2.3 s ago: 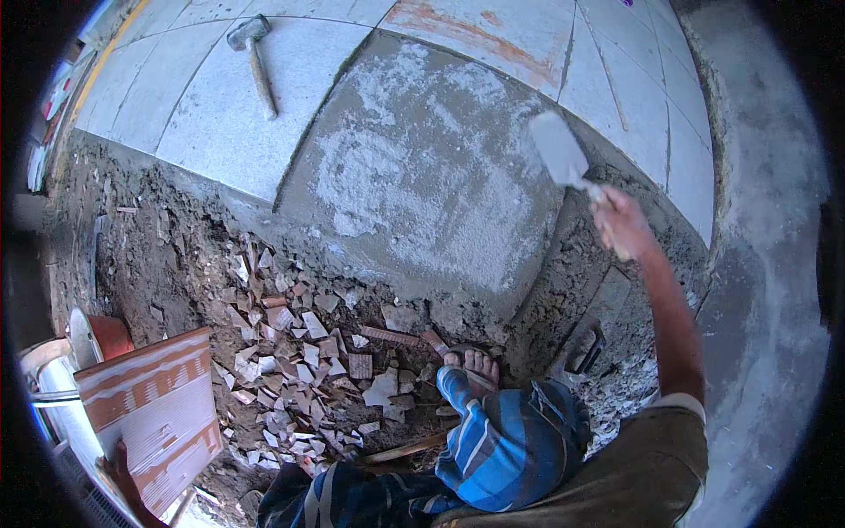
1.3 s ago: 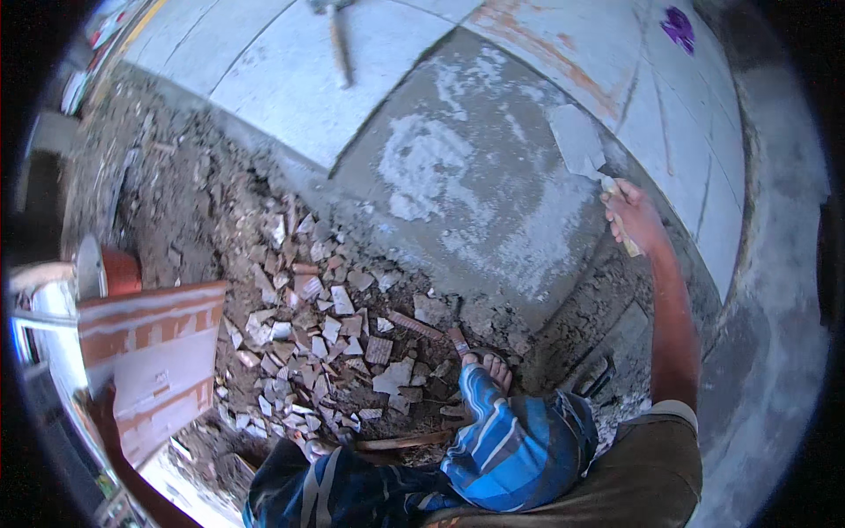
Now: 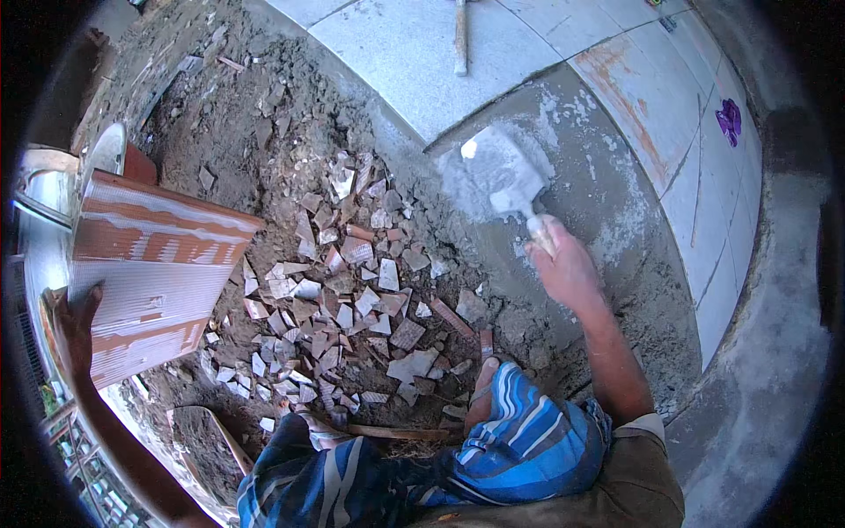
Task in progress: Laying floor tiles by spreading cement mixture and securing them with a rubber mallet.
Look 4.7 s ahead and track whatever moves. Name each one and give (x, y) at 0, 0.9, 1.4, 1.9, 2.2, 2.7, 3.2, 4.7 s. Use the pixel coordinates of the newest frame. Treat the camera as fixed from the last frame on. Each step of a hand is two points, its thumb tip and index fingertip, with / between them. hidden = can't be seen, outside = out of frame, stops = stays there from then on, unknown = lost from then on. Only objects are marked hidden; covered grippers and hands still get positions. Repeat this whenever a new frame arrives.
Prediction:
metal trowel with wooden handle: (515, 189) (631, 227) (564, 192) (502, 196) (606, 278) (637, 249) (95, 71) hidden
large light grey floor tile: (156, 275) (146, 274) (146, 275) (146, 270) (143, 266) (148, 257) (112, 336) (196, 299)
left hand: (93, 294)/(79, 290) (89, 284)/(76, 285) (91, 285)/(78, 278) (91, 276)/(80, 269) (82, 280)/(72, 265) (101, 281)/(94, 273) (135, 298)/(123, 297) (118, 374)/(103, 330)
right hand: (532, 246)/(543, 217) (618, 264)/(629, 252) (556, 236)/(560, 220) (512, 260)/(522, 227) (592, 320)/(598, 303) (605, 302)/(629, 281) (130, 52)/(130, 22) (354, 249)/(371, 227)

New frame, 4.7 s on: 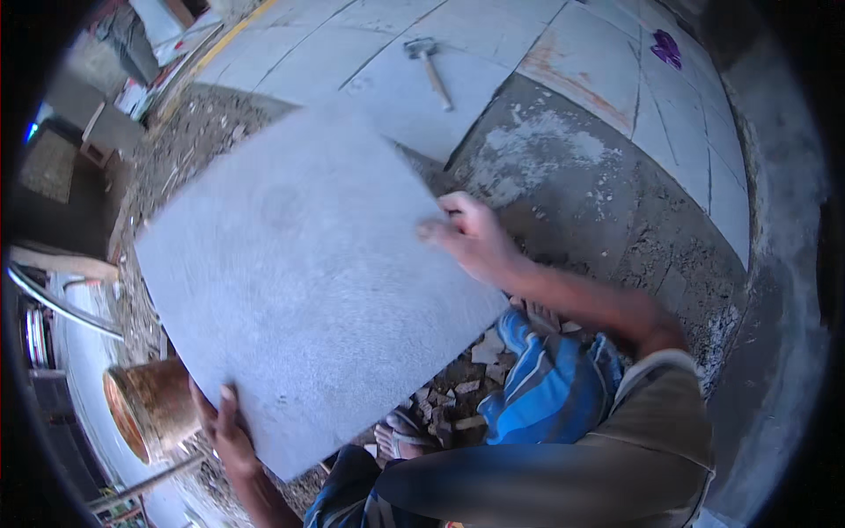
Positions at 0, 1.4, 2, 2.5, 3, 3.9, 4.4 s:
large light grey floor tile: (314, 284) (553, 161) (553, 161) (556, 157) (549, 149) stops
rubber mallet with wooden handle: (430, 70) (430, 70) (430, 70) (430, 70) (413, 63) (586, 127) (577, 126)
left hand: (224, 387)/(202, 360) (489, 131)/(468, 125) (483, 134)/(461, 127) (490, 135)/(466, 125) (425, 96)/(408, 103) unknown
right hand: (422, 227)/(426, 220) (609, 209)/(606, 215) (597, 205)/(617, 204) (598, 209)/(618, 206) (566, 167)/(573, 156) (597, 172)/(599, 153) (582, 175)/(590, 150)

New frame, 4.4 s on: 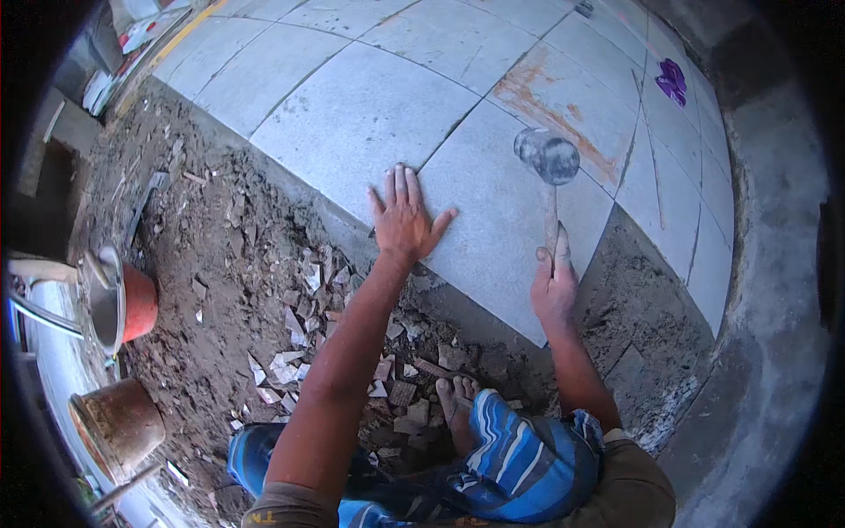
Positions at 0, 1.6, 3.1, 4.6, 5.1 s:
rubber mallet with wooden handle: (549, 189) (545, 235) (586, 237) (544, 148) (634, 218)
left hand: (454, 209)/(406, 169) (495, 283)/(443, 206) unknown
right hand: (543, 252)/(560, 221) (556, 300)/(568, 271) (572, 294)/(586, 274) (549, 205)/(555, 194) (606, 280)/(616, 259)

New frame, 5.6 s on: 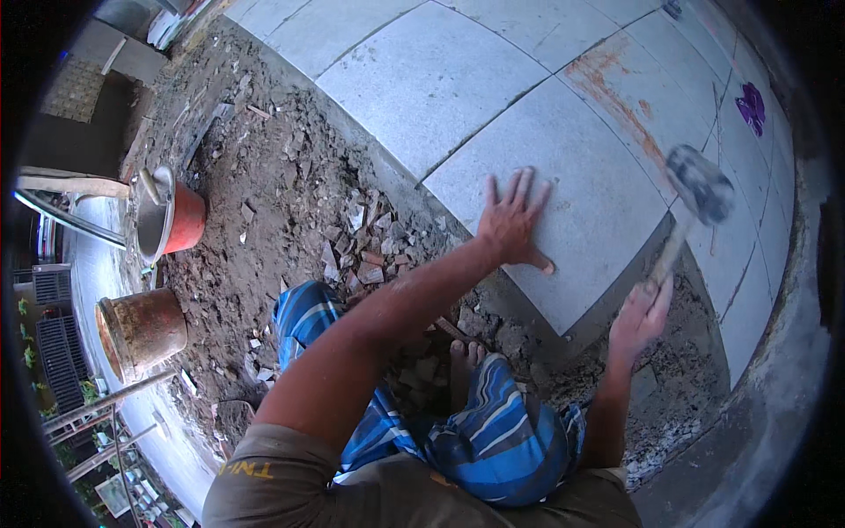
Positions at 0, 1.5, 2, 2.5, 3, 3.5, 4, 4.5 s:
rubber mallet with wooden handle: (684, 222) (582, 214) (592, 240) (628, 255) (625, 212) (626, 154) (617, 153) (635, 236)
left hand: (546, 273)/(550, 185) (554, 270)/(523, 177) (556, 272)/(525, 179) (553, 263)/(544, 174) unknown
right hand: (650, 285)/(665, 268) (584, 275)/(595, 256) (589, 301)/(599, 281) (605, 320)/(620, 305) (617, 273)/(627, 263) (627, 209)/(631, 210) (617, 211)/(622, 205) (619, 292)/(631, 286)

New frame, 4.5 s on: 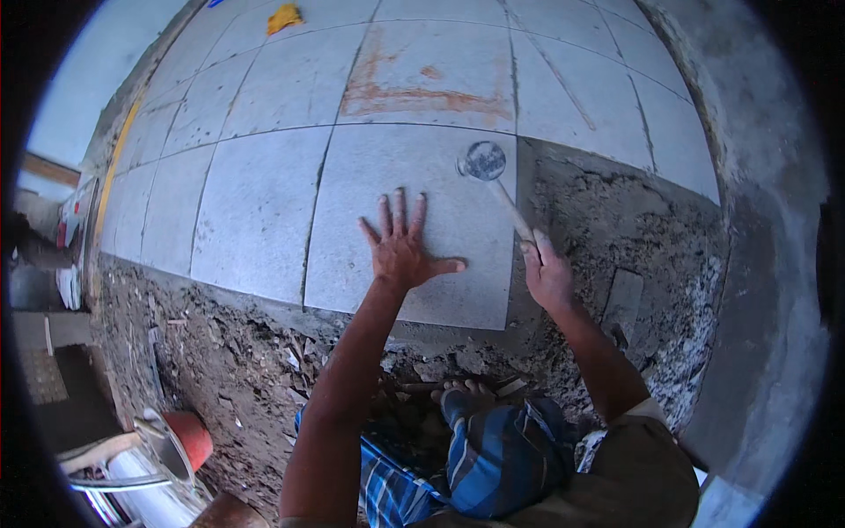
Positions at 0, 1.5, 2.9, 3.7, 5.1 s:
rubber mallet with wooden handle: (500, 193) (501, 171) (531, 227) (468, 242) (353, 196)
left hand: (464, 270)/(420, 195) (466, 268)/(413, 202) (429, 279)/(368, 225) unknown
right hand: (526, 249)/(534, 233) (519, 241)/(518, 229) (534, 305)/(533, 285) (504, 299)/(509, 287) (416, 230)/(426, 227)

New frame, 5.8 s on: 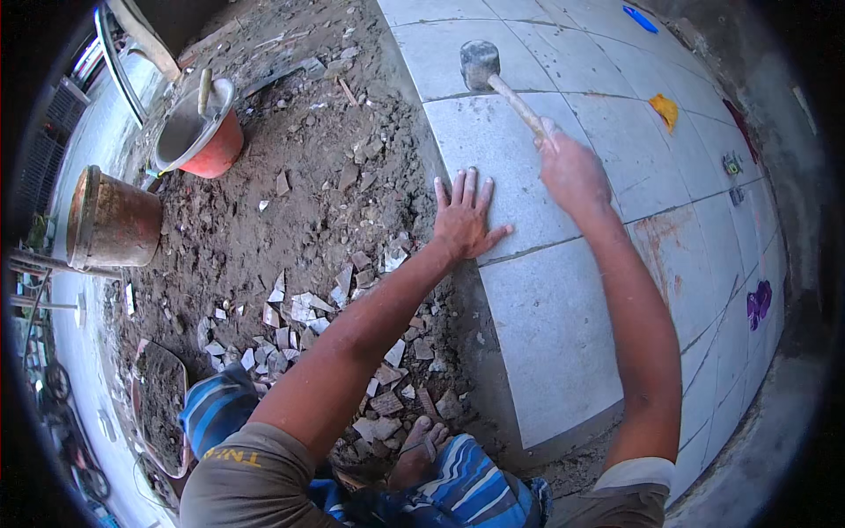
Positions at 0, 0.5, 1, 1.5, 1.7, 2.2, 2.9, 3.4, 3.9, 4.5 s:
rubber mallet with wooden handle: (502, 90) (485, 101) (485, 133) (541, 145) (563, 122) (561, 161) (595, 186) (579, 183) (550, 174) (506, 163)
left hand: (512, 228)/(489, 177) (509, 232)/(487, 180) (504, 235)/(492, 182) (466, 196)/(459, 128) unknown
right hand: (543, 151)/(549, 151) (501, 171)/(508, 150) (505, 191)/(512, 178) (551, 216)/(554, 197) (562, 196)/(570, 178) (558, 215)/(568, 206) (575, 236)/(573, 237) (567, 234)/(570, 231) (548, 223)/(559, 220) (515, 207)/(523, 209)

